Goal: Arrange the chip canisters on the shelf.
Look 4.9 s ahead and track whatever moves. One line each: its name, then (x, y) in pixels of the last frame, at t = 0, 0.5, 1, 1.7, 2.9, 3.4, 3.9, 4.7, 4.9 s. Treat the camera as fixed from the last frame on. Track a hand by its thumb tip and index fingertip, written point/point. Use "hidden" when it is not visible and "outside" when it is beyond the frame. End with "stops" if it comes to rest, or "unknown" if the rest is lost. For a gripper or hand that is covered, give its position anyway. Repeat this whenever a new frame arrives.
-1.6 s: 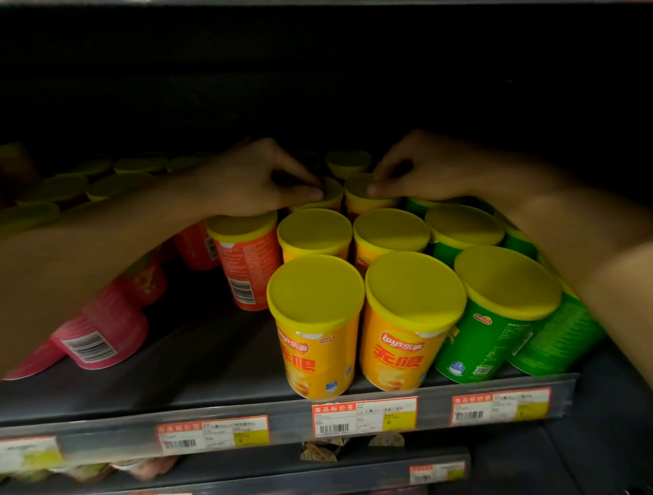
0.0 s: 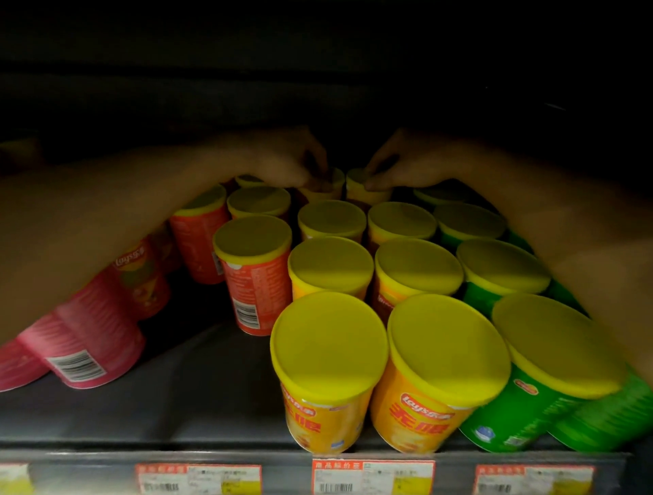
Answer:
short yellow chip canister: (322, 186) (331, 188) (340, 191) hidden hidden hidden hidden hidden hidden
short yellow chip canister: (367, 189) (375, 191) (384, 192) hidden hidden hidden hidden hidden hidden
red chip canister: (201, 237) (201, 237) (201, 237) (188, 247) (167, 288) (139, 331) (117, 369) (129, 375) (124, 375)
red chip canister: (255, 274) (255, 274) (255, 274) (267, 275) (272, 283) (265, 313) (264, 344) (244, 368) (247, 366)

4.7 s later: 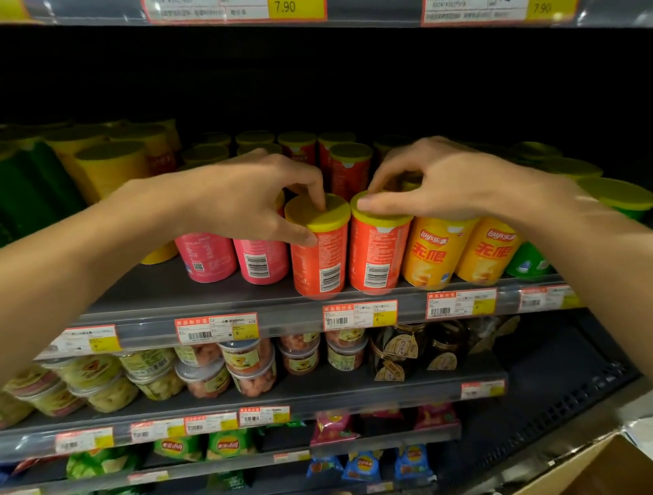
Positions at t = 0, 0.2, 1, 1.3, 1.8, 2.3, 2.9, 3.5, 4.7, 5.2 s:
red chip canister: (297, 147) (297, 147) (301, 161) (302, 162) (309, 176) (318, 181) (321, 184) (317, 188) stops
red chip canister: (350, 169) (350, 169) (349, 176) (349, 178) (352, 180) (362, 178) (369, 181) (371, 188) stops
red chip canister: (334, 145) (334, 145) (334, 145) (334, 145) (334, 145) (334, 145) (334, 145) (338, 160) (354, 174) (362, 173)
left hand: (320, 239)/(328, 206) (325, 205)/(330, 187) (293, 152)/(292, 139) (301, 154)/(297, 140) (311, 173)/(307, 152) (325, 184)/(321, 167) (320, 181)/(325, 177) (328, 143)/(328, 135) (348, 163)/(349, 155) unknown
right hand: (363, 201)/(360, 194) (346, 165)/(356, 164) (342, 167)/(337, 142) (341, 168)/(342, 148) (345, 170)/(345, 154) (362, 175)/(352, 168) (387, 180)/(353, 178) (345, 151)/(335, 135) unknown

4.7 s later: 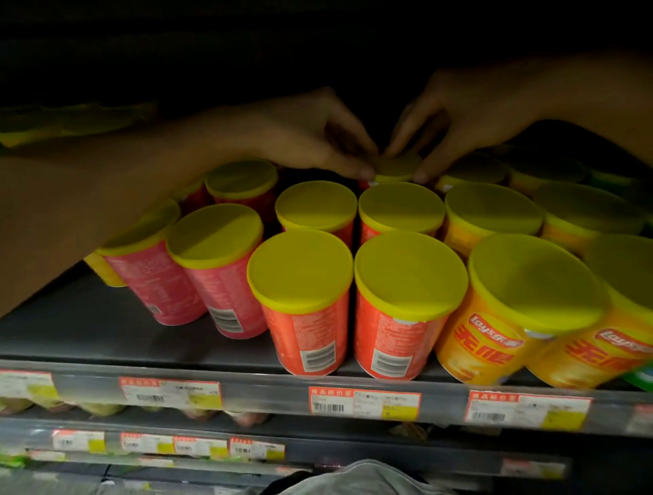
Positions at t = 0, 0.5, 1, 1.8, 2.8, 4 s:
pink chip canister: (153, 265) (153, 265) (150, 266) (114, 312) (142, 298) (142, 298)
pink chip canister: (222, 272) (222, 272) (224, 276) (219, 308) (236, 300) (236, 300)
pink chip canister: (183, 186) (183, 186) (183, 186) (183, 186) (174, 194) (177, 201)
pink chip canister: (243, 185) (243, 185) (243, 185) (243, 185) (248, 192) (237, 205)

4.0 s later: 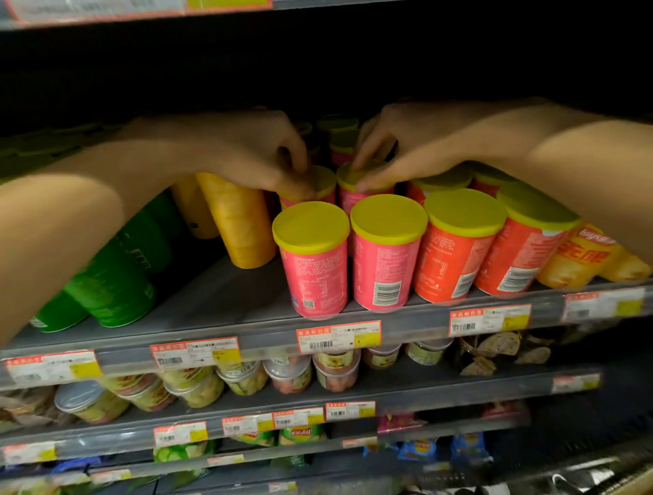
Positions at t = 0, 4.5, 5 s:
pink chip canister: (309, 187) (309, 201) (309, 201)

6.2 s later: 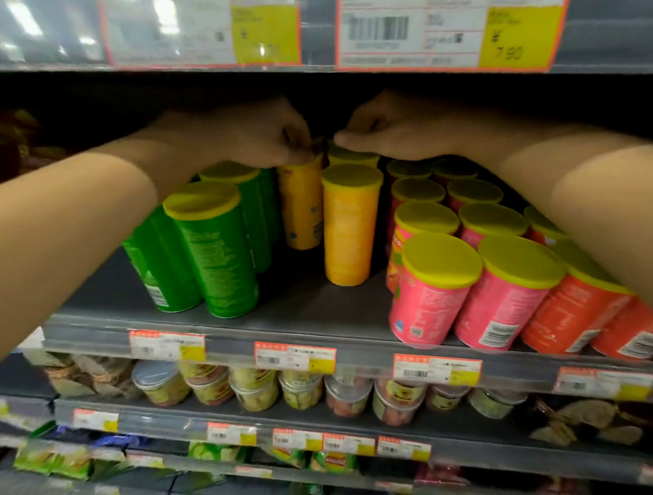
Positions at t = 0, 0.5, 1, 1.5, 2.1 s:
tall yellow chip canister: (301, 199) (306, 207) (310, 227) (301, 259) (296, 264)
tall yellow chip canister: (350, 225) (347, 233) (347, 242) (345, 272) (338, 277)
left hand: (314, 158)/(308, 157) (322, 175)/(299, 162) (316, 206)/(296, 174) (295, 242)/(288, 196) (281, 188)/(285, 182)
right hand: (334, 138)/(359, 154) (320, 194)/(343, 167) (323, 202)/(345, 173) (315, 236)/(338, 197) (297, 191)/(325, 177)

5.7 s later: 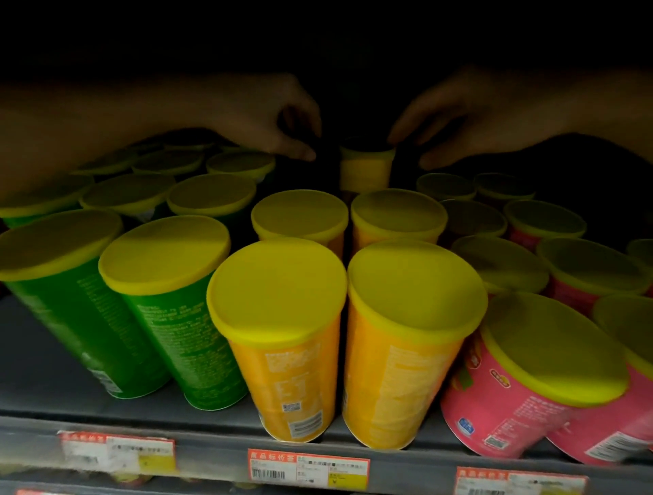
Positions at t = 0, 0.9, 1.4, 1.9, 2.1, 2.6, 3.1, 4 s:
tall yellow chip canister: (366, 167) (375, 173) (381, 176) (383, 176) hidden hidden hidden hidden
tall green chip canister: (87, 304) (87, 304) (87, 304) (87, 304) (87, 304) (91, 320) (109, 314) (76, 342)
tall green chip canister: (184, 311) (184, 311) (184, 311) (184, 311) (184, 311) (190, 326) (198, 322) (178, 347)
left hand: (313, 159)/(318, 139) (353, 185)/(366, 156) unknown
right hand: (412, 169)/(382, 141) (401, 175)/(382, 162) (414, 194)/(386, 169) (386, 159)/(372, 127) (304, 162)/(301, 139) (88, 258)/(145, 210) (131, 301)/(150, 228) (44, 243)/(135, 219)

